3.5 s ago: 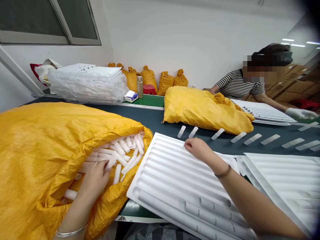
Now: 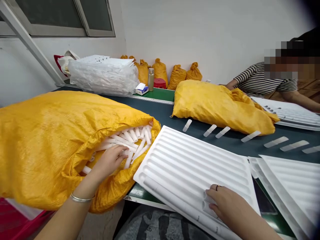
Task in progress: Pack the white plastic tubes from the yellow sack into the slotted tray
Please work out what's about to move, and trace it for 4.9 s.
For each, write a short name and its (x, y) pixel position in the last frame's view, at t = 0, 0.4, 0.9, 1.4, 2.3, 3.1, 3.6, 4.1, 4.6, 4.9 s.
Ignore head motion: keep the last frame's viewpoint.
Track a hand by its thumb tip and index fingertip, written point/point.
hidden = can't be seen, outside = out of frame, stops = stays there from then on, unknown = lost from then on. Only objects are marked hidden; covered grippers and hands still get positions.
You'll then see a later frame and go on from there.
plain white plastic tube: (122, 153) (163, 165) (177, 174) (150, 162) (186, 128) (206, 131) stops
short printed white tube cap: (210, 197) (222, 206) hidden hidden (189, 122) (211, 126) stops
plain white plastic tube: hidden (110, 166) (110, 166) (110, 166) (111, 165) (145, 150) (160, 165) (161, 165) (158, 170) (188, 127)
short printed white tube cap: hidden hidden hidden hidden hidden (207, 195) (182, 165) (180, 162) (168, 168) (189, 122)
left hand: (127, 155)/(129, 151) (150, 152)/(148, 145) (168, 163)/(167, 157) (163, 170)/(167, 161) (120, 158)/(116, 161) (150, 149)/(149, 143) (170, 168)/(165, 164) (165, 172)/(168, 162) (162, 175)/(167, 161) (130, 153)/(121, 138)
right hand: (216, 202)/(211, 203) (214, 193)/(212, 191) (199, 168)/(194, 160) (186, 170)/(179, 160) (186, 128)/(189, 128) (218, 201)/(211, 196) (200, 175)/(193, 164) (189, 167)/(183, 157) (170, 175)/(170, 167) (189, 126)/(190, 124)

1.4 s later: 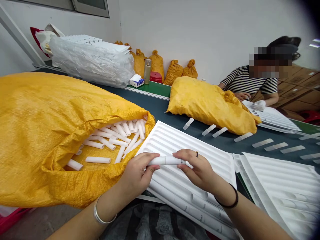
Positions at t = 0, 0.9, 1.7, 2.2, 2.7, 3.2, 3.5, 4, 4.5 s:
plain white plastic tube: (157, 161) (180, 125) (191, 127) stops
short printed white tube cap: (175, 160) (181, 120) (195, 122) stops
plain white plastic tube: (98, 160) (100, 159) (138, 145) (152, 160) (152, 160) (149, 165) (181, 124) (181, 127) (181, 127)
short printed white tube cap: hidden hidden (193, 187) (172, 160) (171, 158) (159, 163) (182, 119) (184, 121) (184, 121)
plain white plastic tube: hidden hidden hidden hidden hidden hidden (122, 149) (112, 156) (177, 158)
short printed white tube cap: hidden hidden hidden hidden hidden hidden hidden (230, 196) (215, 198)
left hand: (157, 166)/(161, 157) (111, 152)/(106, 156) (144, 144)/(143, 138) (164, 164)/(159, 159) (158, 168)/(162, 157) (156, 171)/(161, 157) (121, 148)/(113, 132) (108, 158)/(111, 155) (171, 159)/(180, 154)
right hand: (180, 165)/(174, 156) (180, 125)/(183, 125) (206, 194)/(200, 189) (193, 170)/(187, 160) (183, 163)/(177, 153) (163, 170)/(164, 163) (183, 123)/(184, 121) (200, 143)/(202, 145) (222, 203)/(214, 197)

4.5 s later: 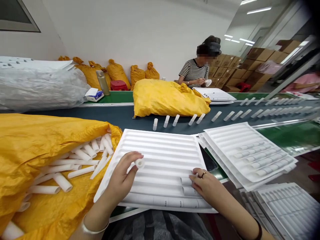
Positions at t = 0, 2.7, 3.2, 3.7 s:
short printed white tube cap: (188, 181) (241, 145) hidden hidden
right hand: (195, 181)/(189, 180) (234, 148)/(230, 143) (225, 148)/(224, 146) (204, 174)/(200, 174)

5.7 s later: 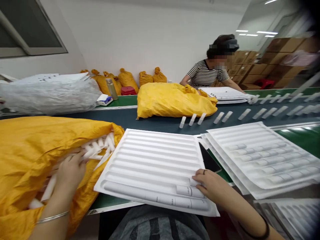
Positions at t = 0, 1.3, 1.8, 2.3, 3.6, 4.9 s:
plain white plastic tube: (87, 155) (162, 182) hidden hidden hidden hidden
short printed white tube cap: (196, 181) (172, 180) (238, 136) hidden hidden hidden
plain white plastic tube: hidden hidden hidden (82, 167) (152, 167) (208, 137)
short printed white tube cap: (198, 193) (198, 193) (198, 193) (199, 192) (172, 166) (219, 140)
left hand: (90, 156)/(90, 155) (164, 185)/(166, 162) unknown
right hand: (201, 185)/(197, 187) (169, 184)/(165, 176) (238, 141)/(232, 134) (199, 197)/(193, 193) (178, 172)/(170, 163) (212, 142)/(206, 137)

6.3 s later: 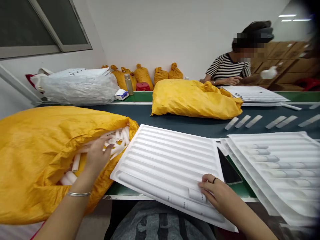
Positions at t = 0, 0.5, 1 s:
plain white plastic tube: (110, 142) (167, 164) (168, 167)
short printed white tube cap: (197, 195) (196, 175) (188, 168)
left hand: (111, 144)/(111, 138) (164, 169)/(171, 156) (167, 173)/(171, 160)
right hand: (204, 190)/(197, 190) (202, 183)/(196, 174) (195, 174)/(189, 163)

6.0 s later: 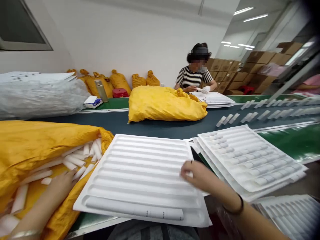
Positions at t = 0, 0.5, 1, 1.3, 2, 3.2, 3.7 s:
plain white plastic tube: hidden (112, 168) (140, 171) (136, 181) (140, 190) hidden hidden
short printed white tube cap: (173, 214) (178, 207) (164, 168) (156, 175) (155, 183) (223, 149) hidden
right hand: (185, 171)/(184, 170) (189, 208)/(182, 203) (171, 175)/(163, 164) (166, 176)/(156, 168) (161, 181)/(154, 176) (221, 151)/(220, 147) (195, 172)/(192, 169)

